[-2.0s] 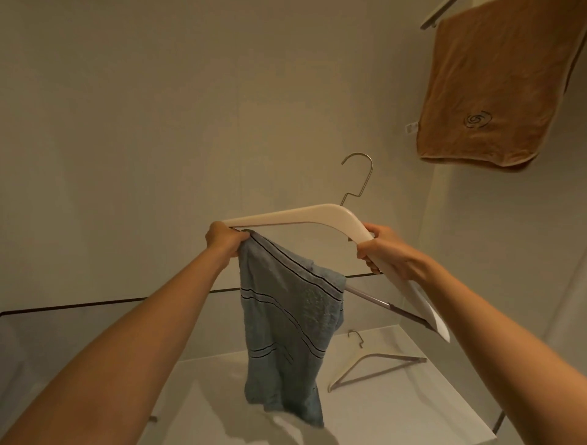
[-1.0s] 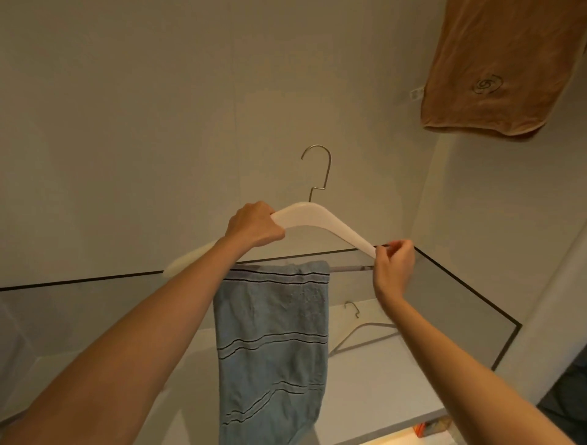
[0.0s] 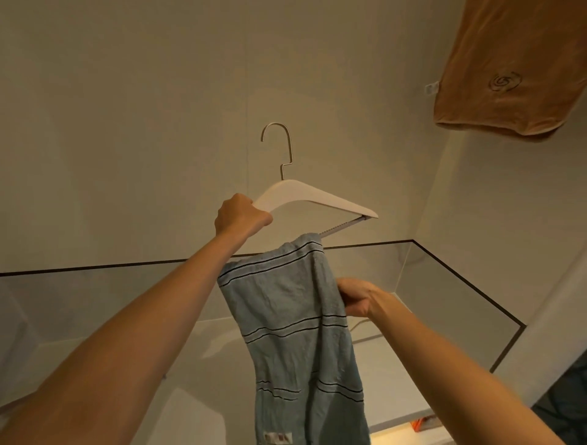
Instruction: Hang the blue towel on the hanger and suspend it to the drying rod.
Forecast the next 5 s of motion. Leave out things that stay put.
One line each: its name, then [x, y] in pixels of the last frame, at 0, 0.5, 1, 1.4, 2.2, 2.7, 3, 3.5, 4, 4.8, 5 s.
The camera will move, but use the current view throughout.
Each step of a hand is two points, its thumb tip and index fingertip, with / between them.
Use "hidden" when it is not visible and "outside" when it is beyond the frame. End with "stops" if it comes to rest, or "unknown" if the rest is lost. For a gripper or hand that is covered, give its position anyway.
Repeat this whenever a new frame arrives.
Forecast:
blue striped towel: [293, 330] [303, 281] [312, 319] [314, 308] [319, 314] [330, 292] [325, 287] [336, 305] [329, 299] [298, 314] [299, 301]
white hanger with metal hook: [289, 192] [295, 204] [301, 206] [307, 208] [335, 205] [366, 182] [372, 184] [369, 189] [370, 199] [342, 194] [337, 194]
left hand: [270, 220]/[256, 213] [276, 232]/[265, 221] [279, 237]/[271, 228] [282, 237]/[274, 225] [287, 219]/[278, 183] [265, 241]/[268, 247] [269, 187]/[275, 190] [274, 216]/[278, 208] [261, 218]/[230, 203] [292, 211]/[291, 196] [287, 212]/[285, 199]
right hand: [318, 286]/[308, 297] [332, 223]/[329, 216] [359, 243]/[354, 237] [392, 252]/[395, 246] [336, 228]/[356, 227] [361, 208]/[376, 216] [369, 212]/[383, 215] [366, 217]/[380, 218] [369, 228]/[381, 226] [395, 260]/[392, 269] [397, 250]/[390, 263]

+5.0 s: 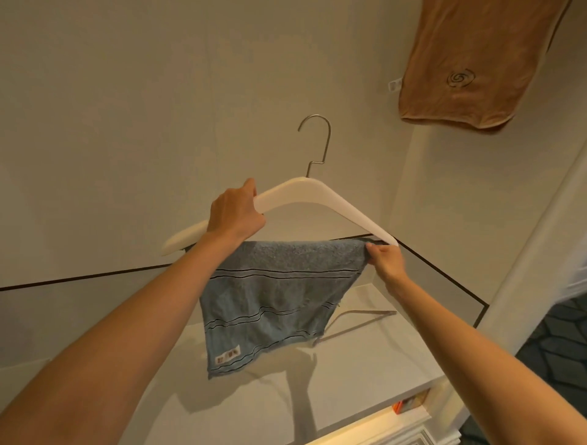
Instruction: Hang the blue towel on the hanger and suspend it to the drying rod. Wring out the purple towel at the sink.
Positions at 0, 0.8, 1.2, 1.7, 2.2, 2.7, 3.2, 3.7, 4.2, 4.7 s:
blue striped towel: [273, 298] [279, 272] [324, 212] [400, 98] [424, 25] [426, 32] [437, 39] [491, 3] hidden hidden
white hanger with metal hook: [304, 190] [302, 146] [342, 65] outside outside outside outside outside hidden hidden
left hand: [256, 210]/[253, 197] [261, 162]/[257, 146] [312, 119]/[315, 88] [399, 16]/outside outside outside outside outside [107, 138]/[104, 145] unknown
right hand: [365, 242]/[360, 255] [354, 186]/[362, 175] [391, 95]/[398, 90] outside outside outside outside outside [169, 133]/[160, 133] unknown

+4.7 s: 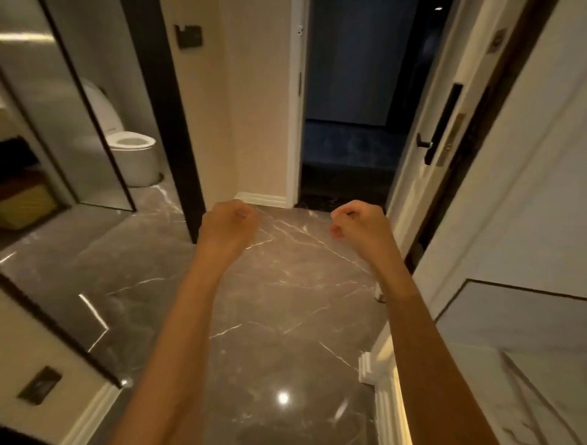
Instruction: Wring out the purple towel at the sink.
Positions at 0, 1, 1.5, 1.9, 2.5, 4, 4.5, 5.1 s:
left hand: [261, 212]/[266, 222] [17, 139]/[20, 141] outside outside outside outside outside outside
right hand: [333, 213]/[329, 215] [65, 134]/[65, 137] outside outside outside outside outside outside

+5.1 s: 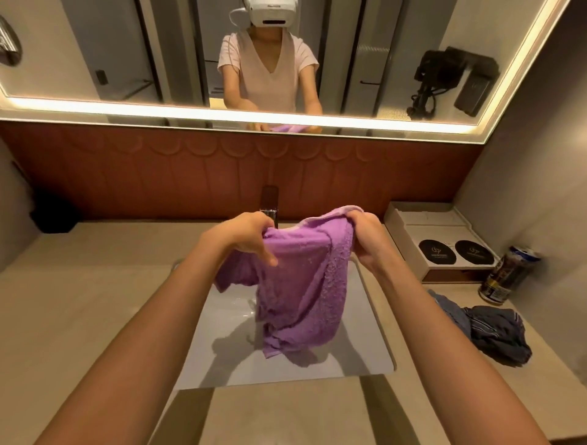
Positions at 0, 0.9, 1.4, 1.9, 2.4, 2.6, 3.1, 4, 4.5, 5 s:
purple towel: [301, 277] [302, 280] [303, 245] [293, 254] [289, 262] [289, 261] [290, 258] [286, 257] [290, 264] [313, 256]
left hand: [274, 267]/[268, 242] [285, 230]/[287, 213] [295, 278]/[290, 267] [289, 247]/[286, 240] [311, 220]/[308, 204] [273, 216]/[276, 199] [301, 201]/[299, 196] [252, 268]/[232, 240] [281, 248]/[281, 227] [315, 247]/[310, 224]
right hand: [344, 215]/[334, 213] [312, 221]/[312, 222] [340, 180]/[331, 174] [348, 263]/[352, 262] [293, 239]/[299, 212] [298, 229]/[296, 222] [283, 270]/[287, 230] [286, 246]/[281, 234] [301, 216]/[278, 245] [300, 256]/[276, 259]

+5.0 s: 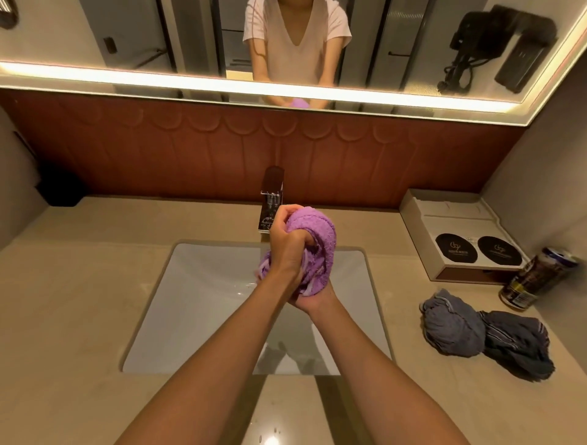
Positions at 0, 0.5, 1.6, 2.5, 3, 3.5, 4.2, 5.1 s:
purple towel: [312, 250] [304, 269] [296, 267] [308, 276] [311, 272] [309, 274] [305, 277] [303, 271]
left hand: [313, 240]/[309, 214] [285, 288]/[284, 233] [288, 301]/[285, 294] [291, 266]/[297, 249] [292, 252]/[318, 257] [299, 237]/[299, 236] [290, 287]/[289, 280] [284, 296]/[283, 285]
right hand: [299, 248]/[274, 249] [315, 257]/[298, 267] [298, 228]/[303, 245] [318, 278]/[302, 290] [296, 268]/[291, 272] [308, 269]/[302, 274] [323, 261]/[319, 268] [315, 243]/[313, 256]

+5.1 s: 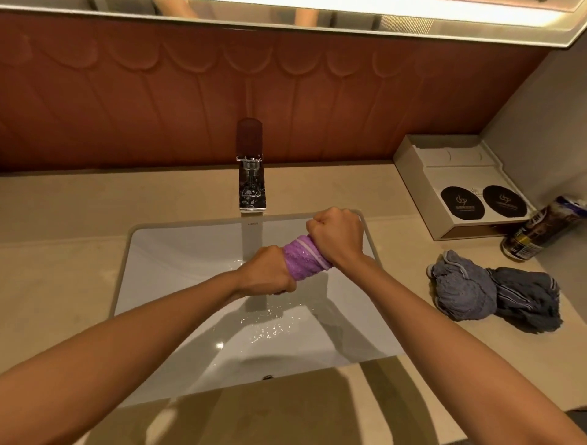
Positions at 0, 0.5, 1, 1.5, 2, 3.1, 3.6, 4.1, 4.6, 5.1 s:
purple towel: [305, 257] [322, 232] [322, 252] [328, 250] [328, 247] hidden [334, 238] [324, 236] [317, 260] [315, 255]
left hand: [285, 289]/[284, 279] [318, 273]/[304, 265] [302, 247]/[308, 216] [271, 252]/[297, 231] [312, 259]/[309, 224] [348, 226]/[384, 232] [303, 197]/[299, 202] [290, 230]/[295, 214] [289, 296]/[291, 288] [298, 279]/[298, 275]
right hand: [316, 219]/[315, 236] [317, 208]/[331, 214] [318, 245]/[311, 253] [342, 217]/[307, 243] [332, 212]/[310, 228] unknown

